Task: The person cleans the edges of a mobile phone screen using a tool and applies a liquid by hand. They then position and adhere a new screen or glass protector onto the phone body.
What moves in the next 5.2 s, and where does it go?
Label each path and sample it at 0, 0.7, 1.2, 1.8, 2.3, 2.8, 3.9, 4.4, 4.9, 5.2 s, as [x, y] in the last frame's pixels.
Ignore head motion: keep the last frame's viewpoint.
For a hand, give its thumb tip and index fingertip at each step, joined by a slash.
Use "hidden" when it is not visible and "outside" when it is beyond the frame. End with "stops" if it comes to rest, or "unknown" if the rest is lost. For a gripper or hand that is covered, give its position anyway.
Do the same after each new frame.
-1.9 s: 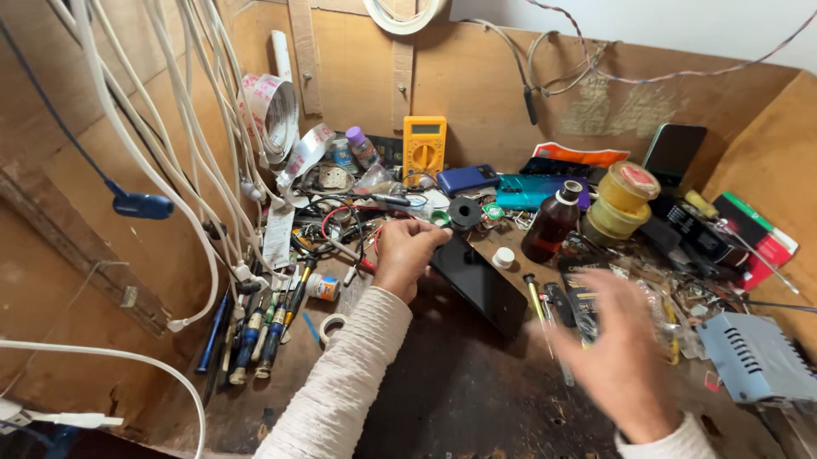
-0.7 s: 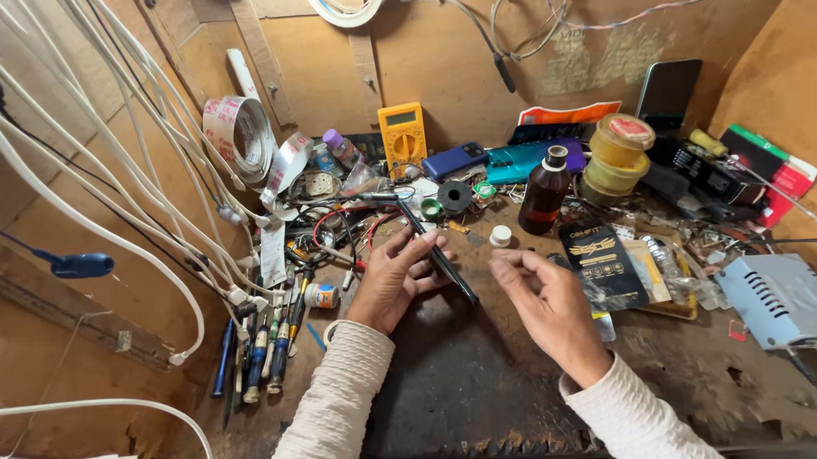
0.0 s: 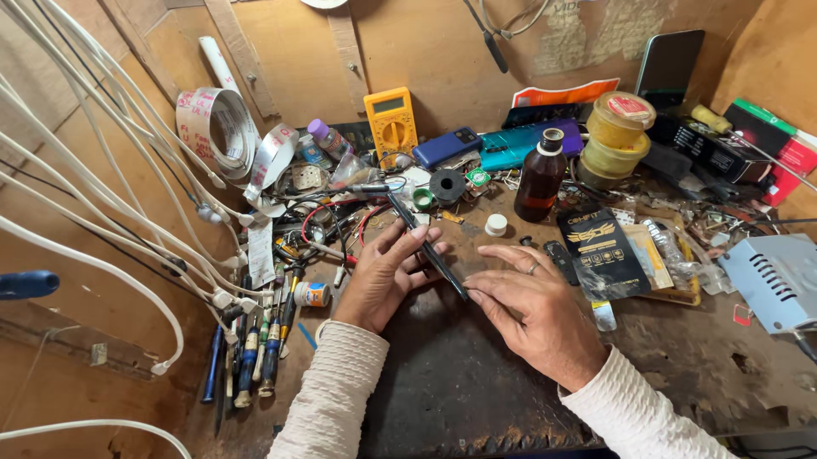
black smartphone with loose screen: [429, 249] [433, 249] [432, 251] [433, 248] [435, 248] [432, 250] [432, 240] [433, 248] [422, 226] [438, 229]
left hand: [416, 232]/[424, 218] [425, 233]/[432, 214] [427, 236]/[432, 216] [428, 235]/[431, 216] [429, 238]/[430, 215] [426, 238]/[430, 221] [434, 239]/[433, 215] [440, 239]/[437, 222] [454, 253]/[395, 180] [460, 263]/[406, 185]
right hand: [475, 293]/[474, 281] [476, 298]/[476, 289] [474, 303]/[474, 295] [476, 301]/[476, 284] [480, 299]/[482, 284] [476, 296]/[478, 284] [469, 284]/[466, 265] [473, 290]/[471, 268] [476, 275]/[482, 249] [471, 247]/[471, 220]

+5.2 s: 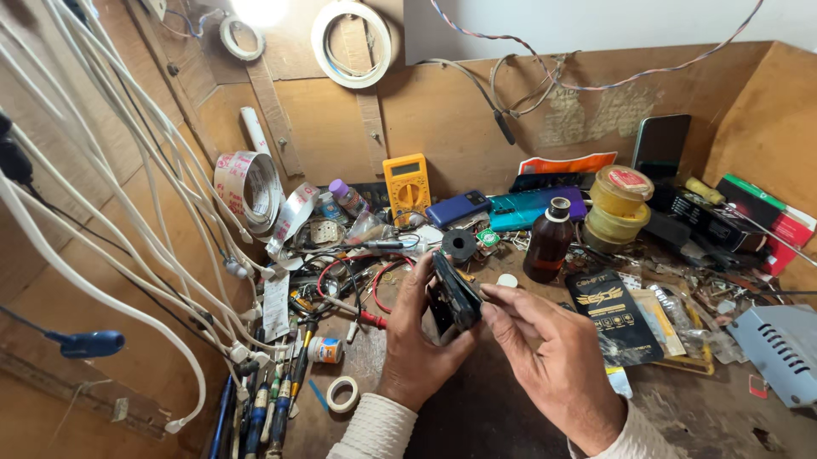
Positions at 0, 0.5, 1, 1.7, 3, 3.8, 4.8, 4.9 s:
black smartphone with loose screen: [456, 295] [458, 301] [463, 302] [476, 315] [489, 304] [444, 333] stops
left hand: [475, 327]/[426, 252] [482, 331]/[435, 256] [479, 332]/[438, 256] [488, 347]/[458, 267] [477, 334]/[480, 259] [432, 309]/[443, 310] [455, 329]/[456, 324] [458, 330]/[457, 324]
right hand: [489, 315]/[488, 287] [484, 317]/[482, 290] [491, 316]/[489, 290] [496, 317]/[490, 286] [521, 303]/[516, 284] [498, 370]/[486, 342] stops

